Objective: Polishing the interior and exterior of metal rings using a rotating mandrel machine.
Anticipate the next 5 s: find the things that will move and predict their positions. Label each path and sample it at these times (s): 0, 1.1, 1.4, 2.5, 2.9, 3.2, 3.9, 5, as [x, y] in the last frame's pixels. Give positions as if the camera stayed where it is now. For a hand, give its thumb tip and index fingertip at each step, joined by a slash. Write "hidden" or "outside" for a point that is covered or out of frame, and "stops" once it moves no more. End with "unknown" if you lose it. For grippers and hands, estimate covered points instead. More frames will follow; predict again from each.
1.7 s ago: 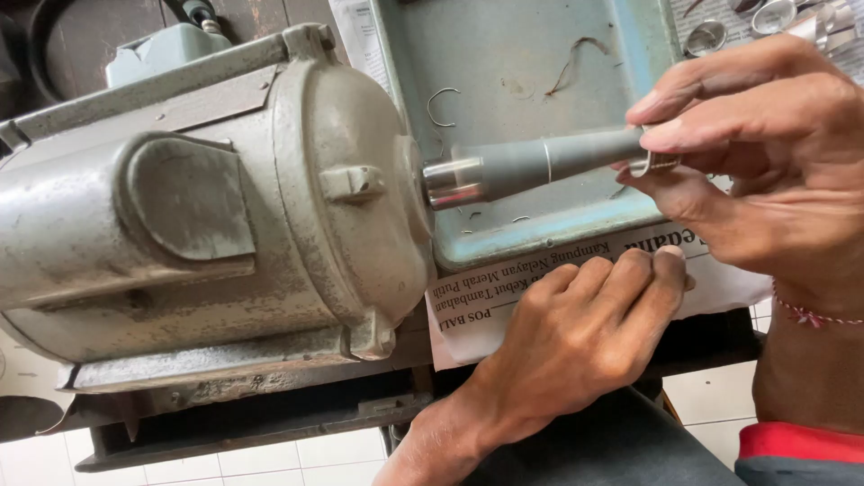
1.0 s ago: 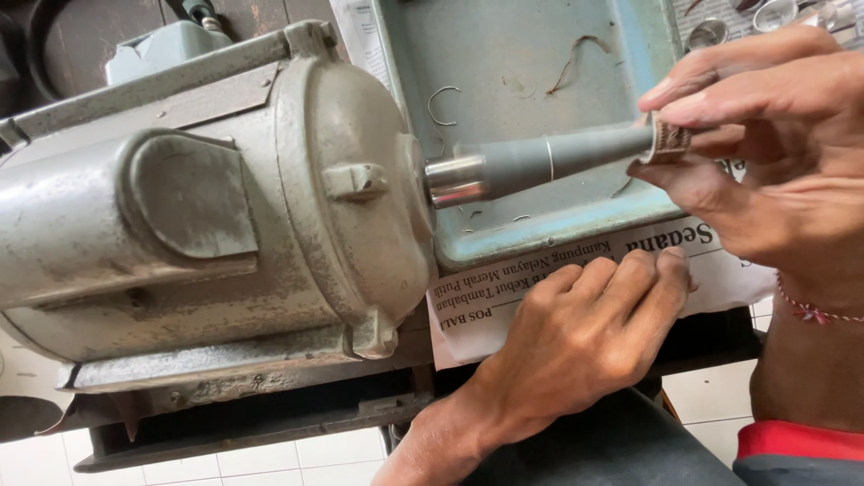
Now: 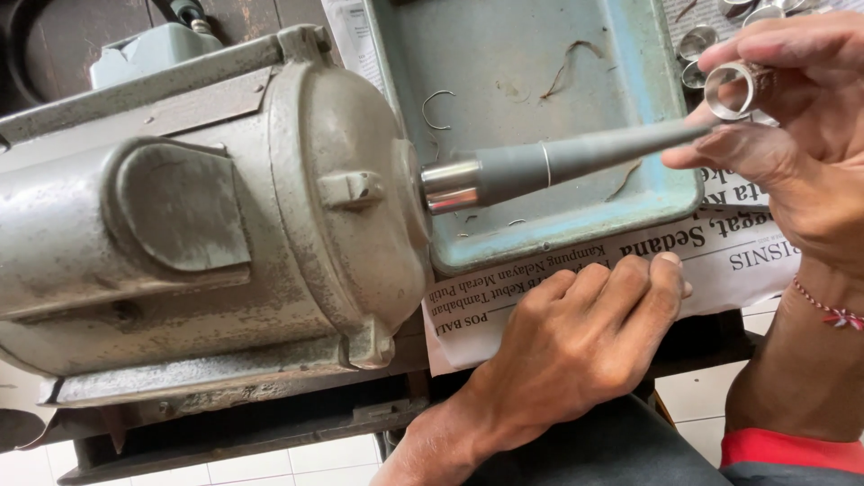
wide silver ring with patterned face: [737, 90] [649, 153] [650, 152] [654, 147] [647, 149] [646, 150] [635, 151] [649, 144]
right hand: [705, 142]/[759, 53] [640, 178]/[639, 129] [647, 168]/[638, 121] [647, 141]/[634, 122] [646, 151]/[639, 120] [635, 168]/[643, 123] [608, 174]/[602, 149] [627, 158]/[621, 131]

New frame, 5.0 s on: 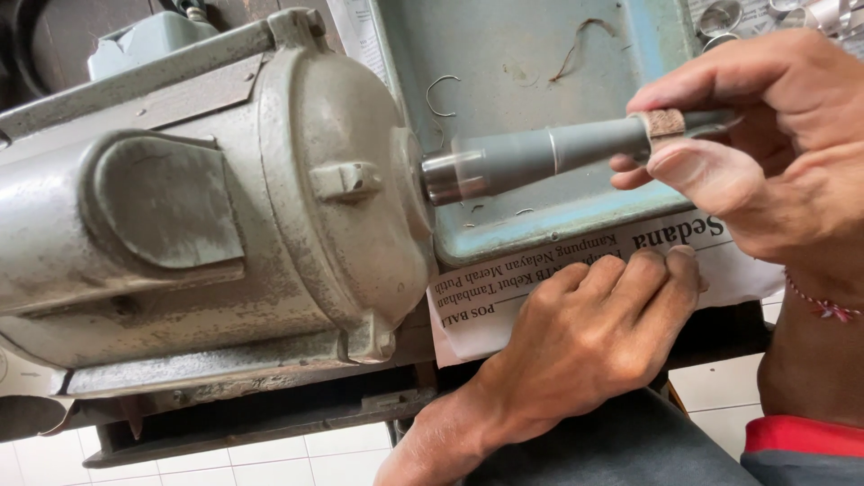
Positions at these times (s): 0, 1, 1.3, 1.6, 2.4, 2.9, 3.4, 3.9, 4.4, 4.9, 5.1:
right hand: [638, 145]/[633, 117] [621, 179]/[639, 113] [617, 172]/[631, 113] [622, 171]/[627, 112] [632, 173]/[642, 116] [628, 155]/[623, 120] [629, 171]/[670, 102] [639, 171]/[651, 116] [652, 155]/[654, 102] [646, 147]/[649, 99] [661, 161]/[656, 108]

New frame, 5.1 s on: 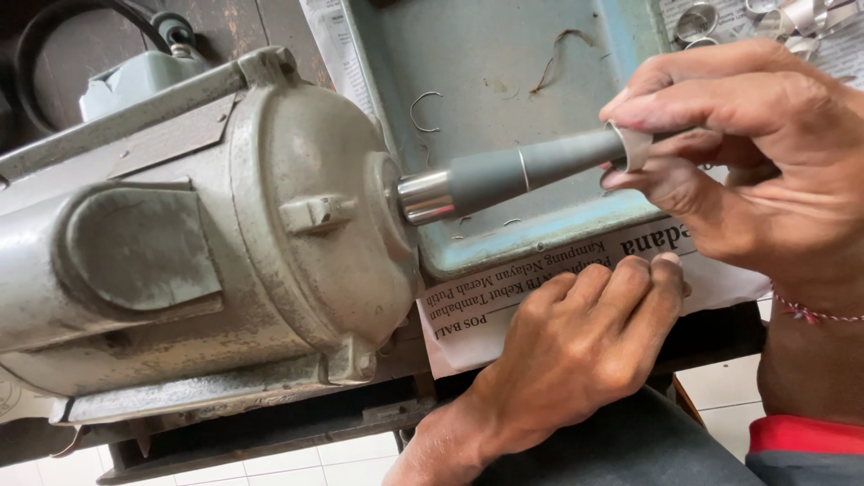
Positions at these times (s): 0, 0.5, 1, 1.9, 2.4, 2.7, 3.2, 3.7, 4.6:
wide silver ring with patterned face: [629, 146] [635, 151] [631, 140] [696, 121] [749, 73] [747, 72] [697, 133] [658, 142] [612, 148]
right hand: [636, 171]/[629, 119] [642, 174]/[652, 115] [634, 152]/[632, 120] [664, 122]/[731, 87] [705, 80]/[805, 37] [704, 79]/[805, 41] [667, 152]/[721, 107] [648, 157]/[672, 117] [602, 163]/[608, 134]

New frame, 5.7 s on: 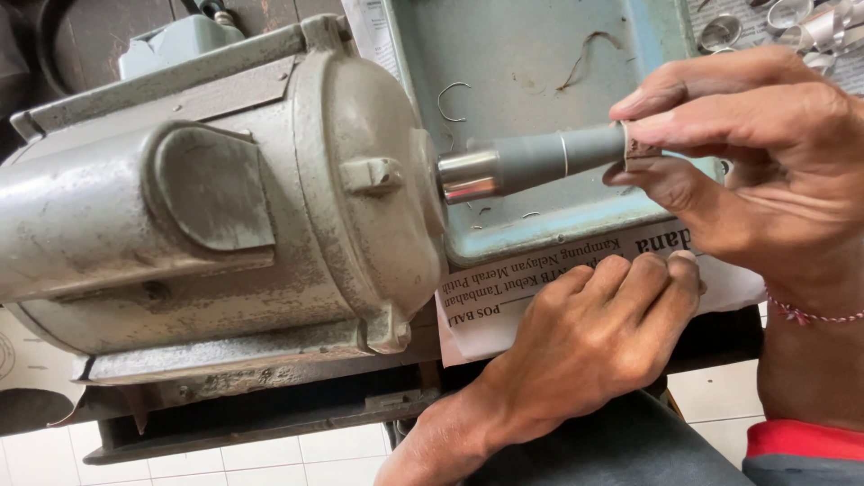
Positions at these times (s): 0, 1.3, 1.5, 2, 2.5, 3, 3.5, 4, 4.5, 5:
wide silver ring with patterned face: [639, 144] [669, 135] [672, 135] [672, 141] [669, 137] [670, 139] [669, 140] [654, 145] [650, 143] [782, 100]
right hand: [625, 164]/[637, 133] [663, 163]/[669, 123] [665, 159]/[690, 110] [666, 169]/[661, 131] [638, 165]/[667, 117] [647, 171]/[676, 113] [648, 177]/[684, 117] [631, 175]/[666, 121] [636, 159]/[667, 122] [738, 126]/[814, 67]

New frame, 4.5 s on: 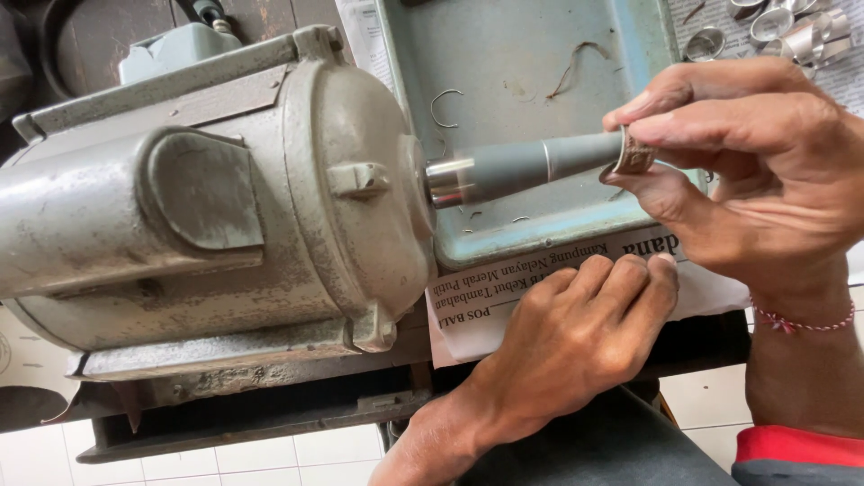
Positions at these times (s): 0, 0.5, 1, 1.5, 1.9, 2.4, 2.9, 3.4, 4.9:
wide silver ring with patterned face: [633, 151] [759, 111] [810, 107] [804, 97] [787, 100] [788, 102] [782, 98] [762, 98] [639, 156]
left hand: [663, 269]/[661, 262] [664, 272]/[665, 268] [671, 279]/[678, 263] [678, 271]/[673, 267] [685, 270]/[670, 269] [685, 270]/[670, 269] [672, 272]/[669, 265] [673, 267]/[663, 273] [665, 268]/[660, 267]
right hand: [620, 166]/[649, 131] [718, 136]/[789, 80] [817, 136]/[844, 70] [855, 81]/[806, 55] [751, 128]/[804, 71] [743, 117]/[812, 70] [767, 142]/[809, 68] [717, 133]/[793, 58] [607, 178]/[657, 122]

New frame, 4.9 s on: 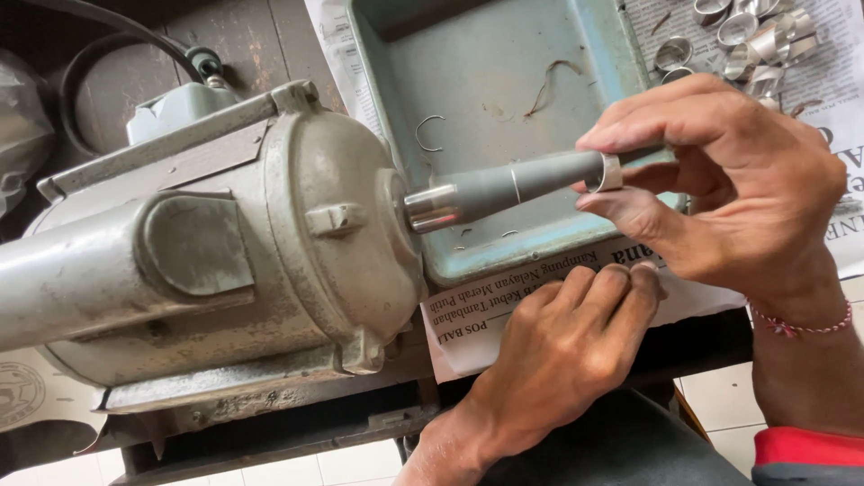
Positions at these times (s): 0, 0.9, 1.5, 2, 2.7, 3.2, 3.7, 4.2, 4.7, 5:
wide silver ring with patterned face: [605, 171] [578, 177] [575, 176] [580, 176] [582, 177] [586, 174] [583, 171] [585, 172] [591, 173] [592, 171]
right hand: [578, 193]/[617, 139] [556, 196]/[587, 143] [547, 208]/[588, 144] [556, 207]/[591, 137] [549, 204]/[590, 138] [554, 210]/[590, 137] [550, 210]/[585, 143] [548, 198]/[596, 140] [550, 210]/[594, 138] [556, 207]/[598, 134]

